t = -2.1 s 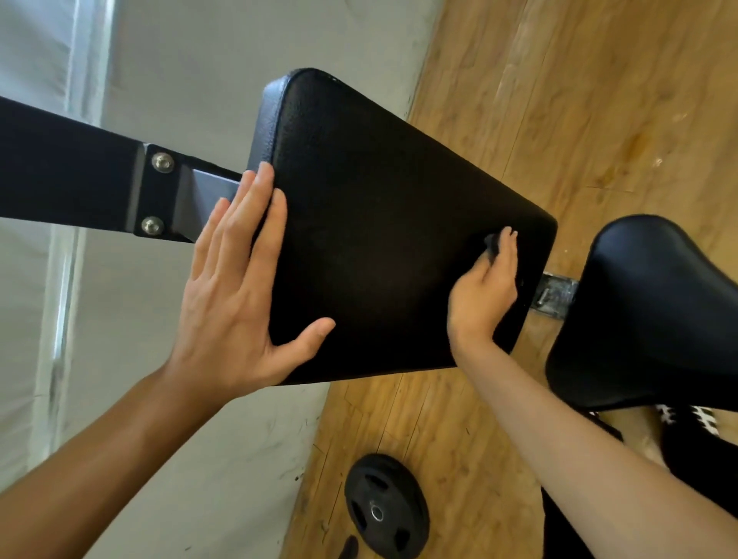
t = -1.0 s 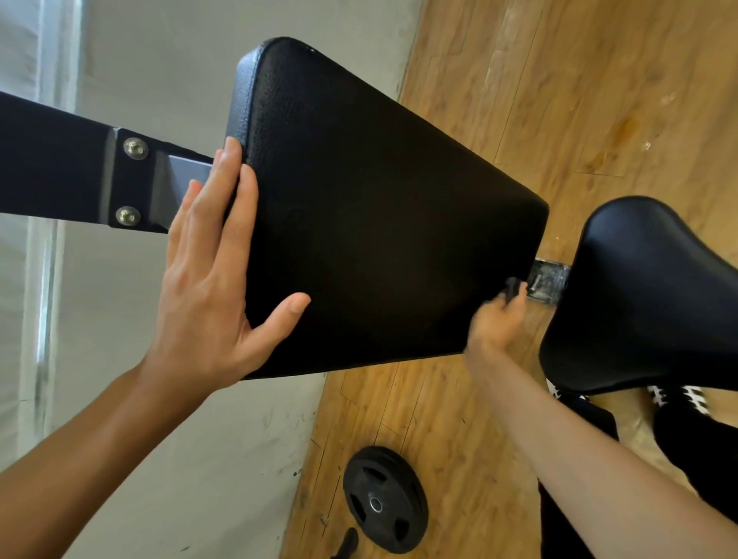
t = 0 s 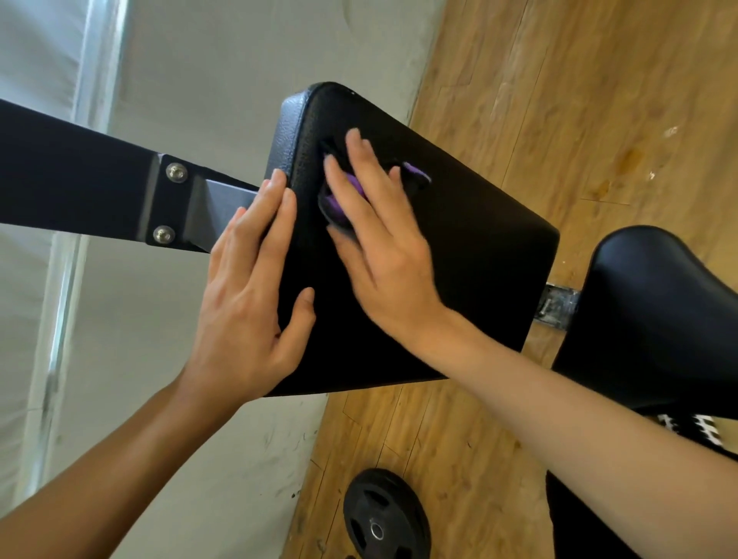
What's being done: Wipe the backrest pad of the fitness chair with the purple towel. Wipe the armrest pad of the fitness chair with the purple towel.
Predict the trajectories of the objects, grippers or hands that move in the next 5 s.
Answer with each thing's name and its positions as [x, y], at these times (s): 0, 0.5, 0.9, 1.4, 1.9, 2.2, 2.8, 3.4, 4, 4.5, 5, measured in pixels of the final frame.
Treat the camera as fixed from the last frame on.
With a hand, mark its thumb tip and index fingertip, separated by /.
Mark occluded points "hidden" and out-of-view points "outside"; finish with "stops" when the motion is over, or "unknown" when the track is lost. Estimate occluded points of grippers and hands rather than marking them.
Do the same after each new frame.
purple and dark towel: [360, 187] [353, 174] [351, 197] [350, 248] [357, 162] [532, 247] [505, 230] [440, 316] outside outside outside
left hand: [310, 275]/[281, 195] [307, 279]/[281, 194] [300, 278]/[281, 194] [300, 278]/[281, 194] [304, 273]/[280, 194] [305, 279]/[283, 194] [300, 278]/[282, 194] [328, 300]/[282, 218] outside unknown
right hand: [351, 213]/[350, 164] [350, 200]/[345, 149] [341, 220]/[337, 168] [334, 261]/[328, 214] [346, 184]/[358, 128] [528, 253]/[548, 233] [501, 245]/[521, 210] [422, 332]/[415, 290] outside outside outside

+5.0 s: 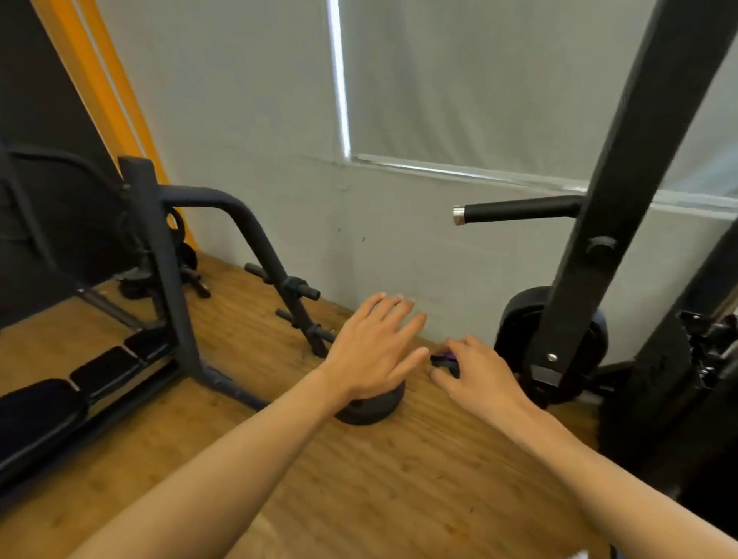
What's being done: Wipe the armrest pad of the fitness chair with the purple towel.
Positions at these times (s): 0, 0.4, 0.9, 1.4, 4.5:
purple and dark towel: [446, 362] [363, 303] [386, 269] [419, 223] [555, 310]
left hand: [426, 345]/[416, 315] [301, 313]/[311, 292] [312, 277]/[321, 265] [388, 206]/[395, 206] [523, 210]/[493, 199]
right hand: [424, 363]/[436, 357] [344, 301]/[356, 300] [366, 266]/[383, 264] [401, 219]/[418, 219] [535, 307]/[553, 310]

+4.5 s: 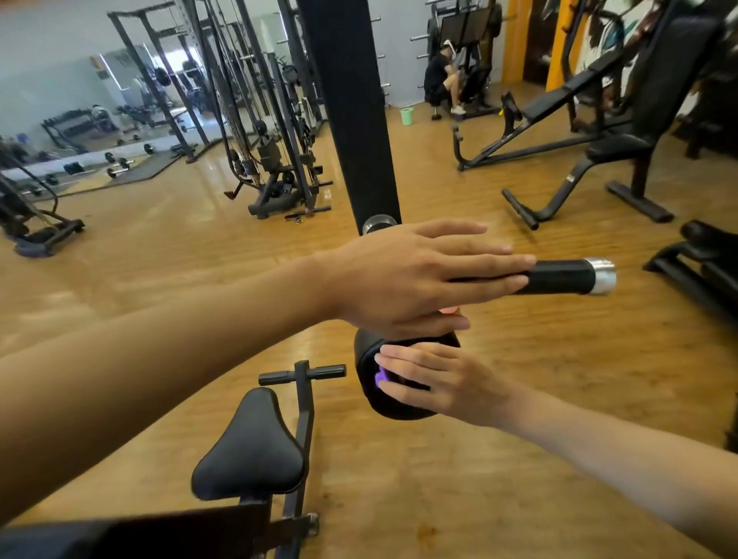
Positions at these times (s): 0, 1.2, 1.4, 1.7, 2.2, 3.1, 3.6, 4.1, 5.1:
purple and dark towel: [384, 376] [360, 382] [389, 402] [379, 396] [383, 403] [369, 384] [375, 363] [391, 403] [394, 401]
left hand: [472, 310]/[515, 266] [463, 298]/[503, 263] [461, 294]/[501, 259] [469, 300]/[502, 257] [471, 296]/[504, 260] [473, 290]/[508, 254] [467, 297]/[506, 261] [468, 285]/[507, 257] [493, 272]/[527, 240]
right hand: [406, 373]/[386, 371] [382, 387]/[363, 380] [407, 411]/[382, 412] [395, 406]/[377, 408] [401, 412]/[379, 413] [385, 380]/[373, 378] [406, 365]/[388, 351] [401, 405]/[384, 403] [413, 391]/[394, 386]

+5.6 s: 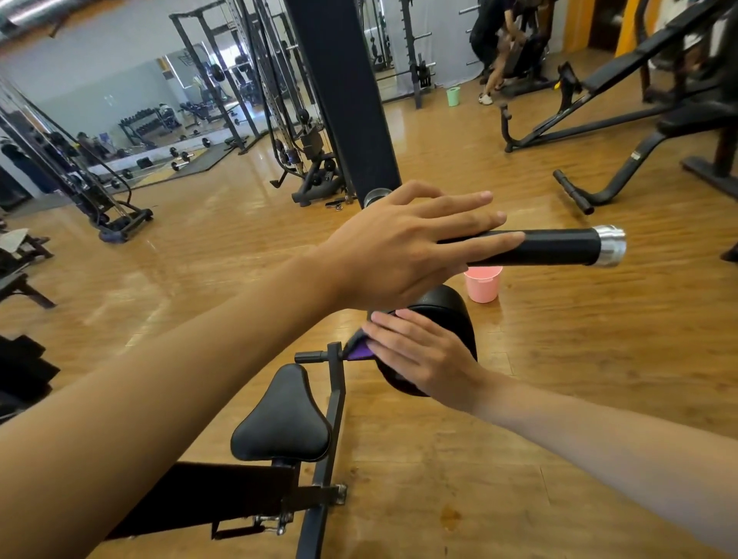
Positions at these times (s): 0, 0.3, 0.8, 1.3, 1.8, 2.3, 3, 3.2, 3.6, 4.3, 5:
purple and dark towel: [360, 347] [380, 404] [359, 325] [395, 320] [436, 361] [435, 372] [434, 398] [415, 375] [405, 379] [406, 391] [387, 334]
left hand: [466, 253]/[504, 222] [454, 255]/[493, 224] [465, 252]/[509, 220] [477, 248]/[522, 213] [467, 249]/[509, 214] [457, 252]/[495, 220] [458, 255]/[502, 221] [468, 250]/[507, 218] [473, 238]/[507, 208] [481, 238]/[516, 207] [488, 240]/[523, 209]
right hand: [390, 348]/[370, 337] [402, 397]/[383, 394] [387, 332]/[371, 320] [423, 329]/[405, 319] [459, 361]/[439, 356] [460, 367]/[441, 361] [461, 401]/[437, 391] [443, 372]/[419, 366] [426, 367]/[404, 365] [441, 396]/[414, 387] [421, 340]/[402, 328]

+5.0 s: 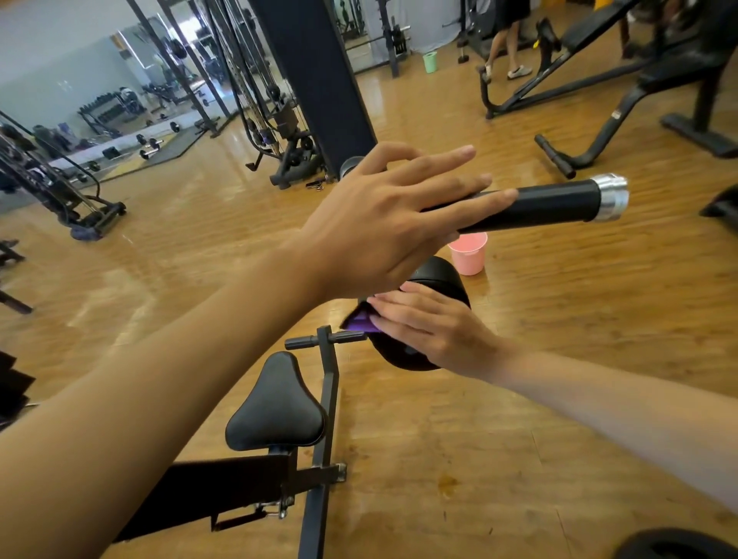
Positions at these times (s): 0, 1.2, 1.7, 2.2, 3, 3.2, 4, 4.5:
purple and dark towel: [363, 320] [401, 364] [389, 317] [430, 338] [397, 368] [390, 378] [467, 357] [380, 329]
left hand: [455, 216]/[493, 179] [449, 214]/[483, 177] [450, 214]/[482, 177] [450, 212]/[485, 175] [441, 220]/[473, 184] [457, 210]/[488, 170] [458, 207]/[490, 167] [442, 215]/[473, 178]
right hand: [400, 324]/[378, 313] [428, 349]/[405, 351] [423, 313]/[402, 303] [452, 332]/[430, 327] [402, 383]/[394, 384] [406, 372]/[391, 372] [476, 361]/[456, 359] [411, 327]/[391, 315]

